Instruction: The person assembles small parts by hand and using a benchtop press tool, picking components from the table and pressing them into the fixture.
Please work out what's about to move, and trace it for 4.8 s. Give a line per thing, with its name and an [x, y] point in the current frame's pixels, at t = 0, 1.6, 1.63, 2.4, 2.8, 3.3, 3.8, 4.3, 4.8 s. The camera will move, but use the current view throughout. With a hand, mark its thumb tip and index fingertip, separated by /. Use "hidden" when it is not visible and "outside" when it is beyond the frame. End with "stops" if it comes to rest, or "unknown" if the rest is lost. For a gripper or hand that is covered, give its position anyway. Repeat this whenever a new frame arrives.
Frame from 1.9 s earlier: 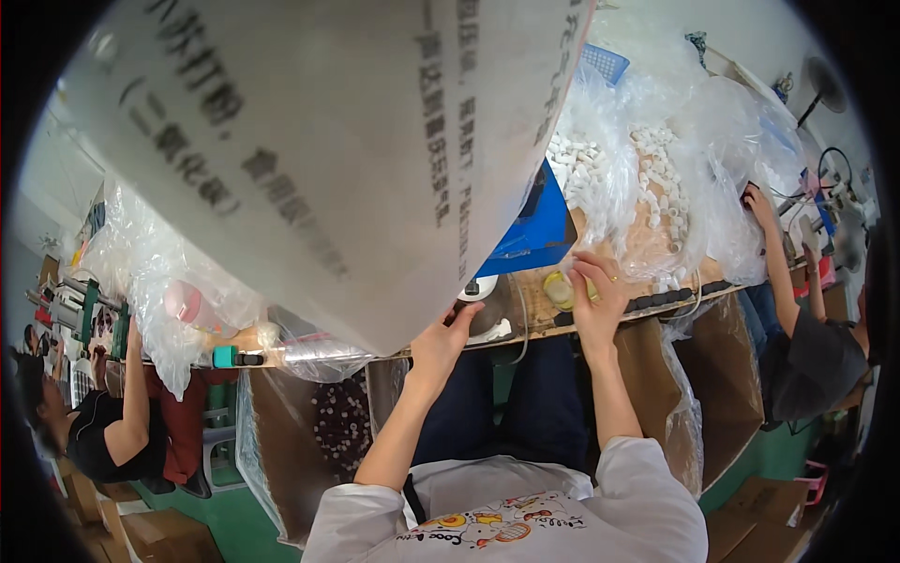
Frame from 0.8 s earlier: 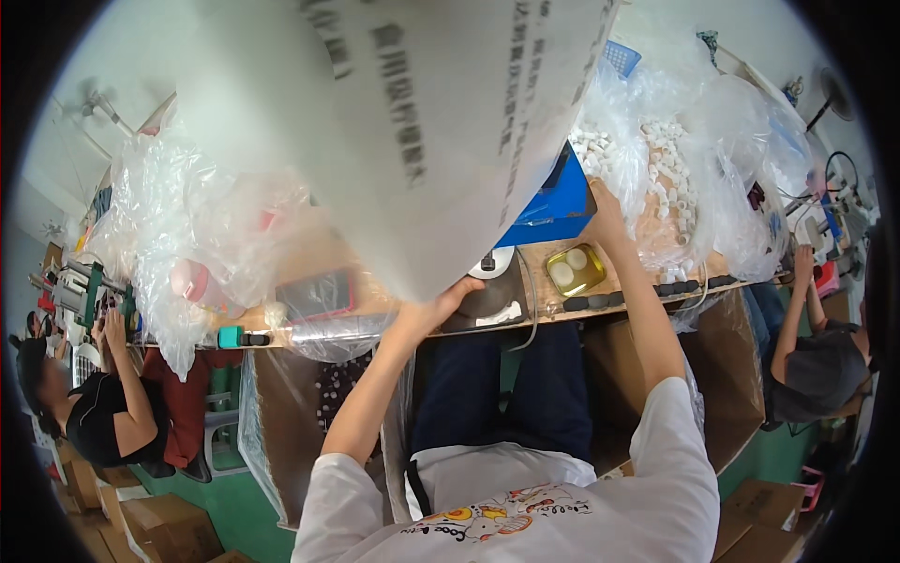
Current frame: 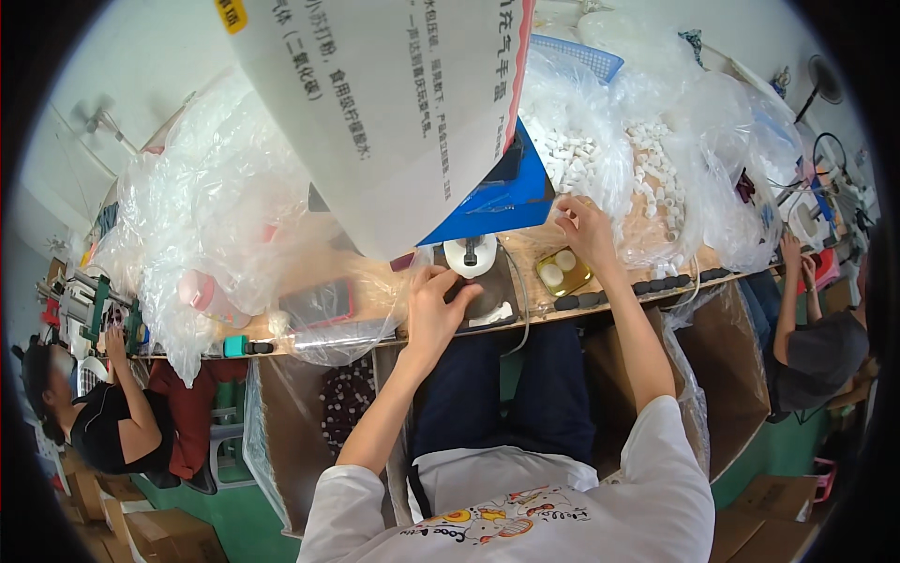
small white plastic part: hidden [636, 214] [623, 219] [570, 270] hidden hidden hidden hidden hidden
left hand: [475, 292]/[460, 274] [455, 298]/[444, 272] [455, 296]/[442, 272] [473, 289]/[463, 273] [476, 291]/[472, 275] [458, 306]/[440, 275] [471, 326]/[467, 304] [392, 240]/[382, 234] [453, 302]/[449, 276]
right hand: [561, 220]/[563, 209] [627, 219]/[631, 217] [617, 225]/[620, 221] [572, 272]/[573, 265] [485, 276]/[484, 264] [534, 210]/[532, 196] [544, 198]/[542, 191] [460, 289]/[459, 275] [615, 205]/[614, 195]

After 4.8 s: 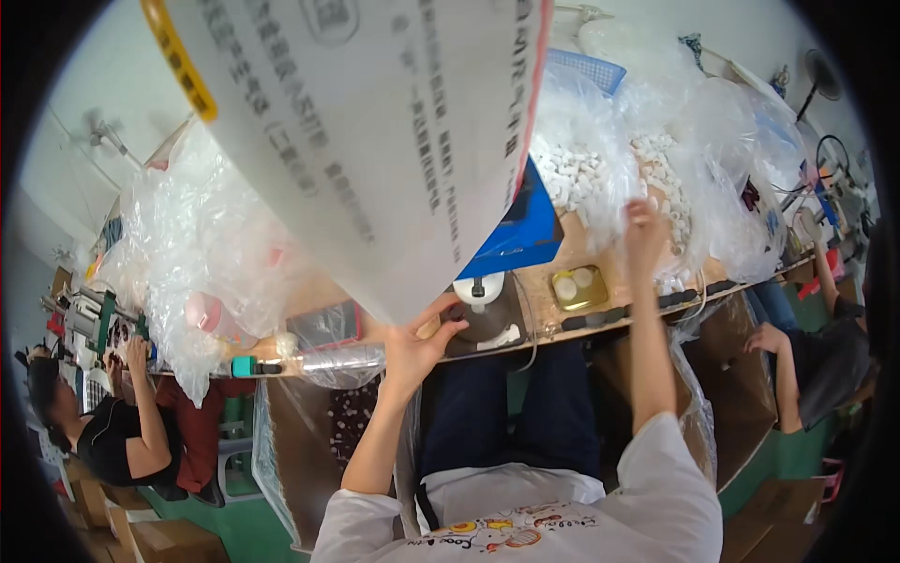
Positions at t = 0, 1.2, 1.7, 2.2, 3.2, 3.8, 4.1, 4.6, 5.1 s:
small white plastic part: hidden hidden hidden hidden hidden [593, 271] [561, 276] hidden hidden
left hand: [464, 323]/[460, 298] [486, 314]/[478, 296] [489, 328]/[475, 301] [492, 315]/[485, 297] [373, 267]/[370, 251] [484, 312]/[476, 294] [489, 308]/[471, 297] [482, 306]/[469, 296] [494, 322]/[470, 286]
right hand: [626, 219]/[625, 209] [489, 309]/[481, 298] [534, 209]/[537, 204] [554, 217]/[553, 215] [523, 283]/[523, 272] [603, 271]/[603, 266] [559, 282]/[558, 274] [499, 293]/[489, 281] [538, 210]/[533, 192]

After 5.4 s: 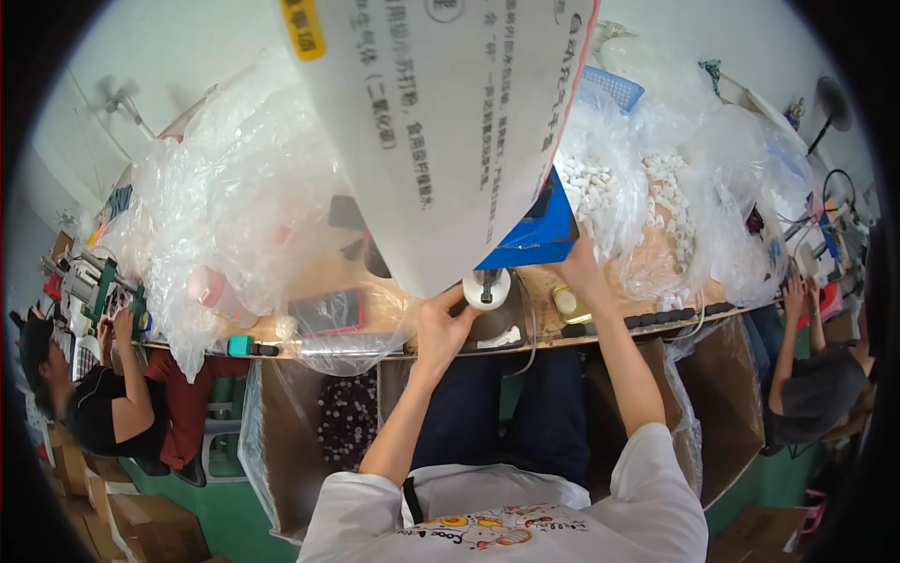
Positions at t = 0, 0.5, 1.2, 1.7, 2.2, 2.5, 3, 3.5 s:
large clear plastic bag: [260, 190] [260, 190] [235, 161] [274, 167] stops
maroon plastic tube: hidden hidden hidden hidden hidden hidden [393, 297] [422, 305]
small white plastic part: hidden hidden hidden hidden hidden hidden [629, 241] [594, 235]
left hand: [487, 308]/[479, 287] [377, 254]/[355, 223] [316, 69]/[318, 83] [363, 165]/[345, 141] [428, 292]/[421, 260] [435, 309]/[429, 277] [403, 299]/[403, 281] [417, 310]/[412, 291]
right hand: [535, 250]/[533, 239] [497, 300]/[500, 284] [498, 305]/[500, 295] [630, 271]/[636, 258] [650, 283]/[652, 267] [650, 279]/[654, 264] [629, 243]/[628, 236] [589, 240]/[589, 231]

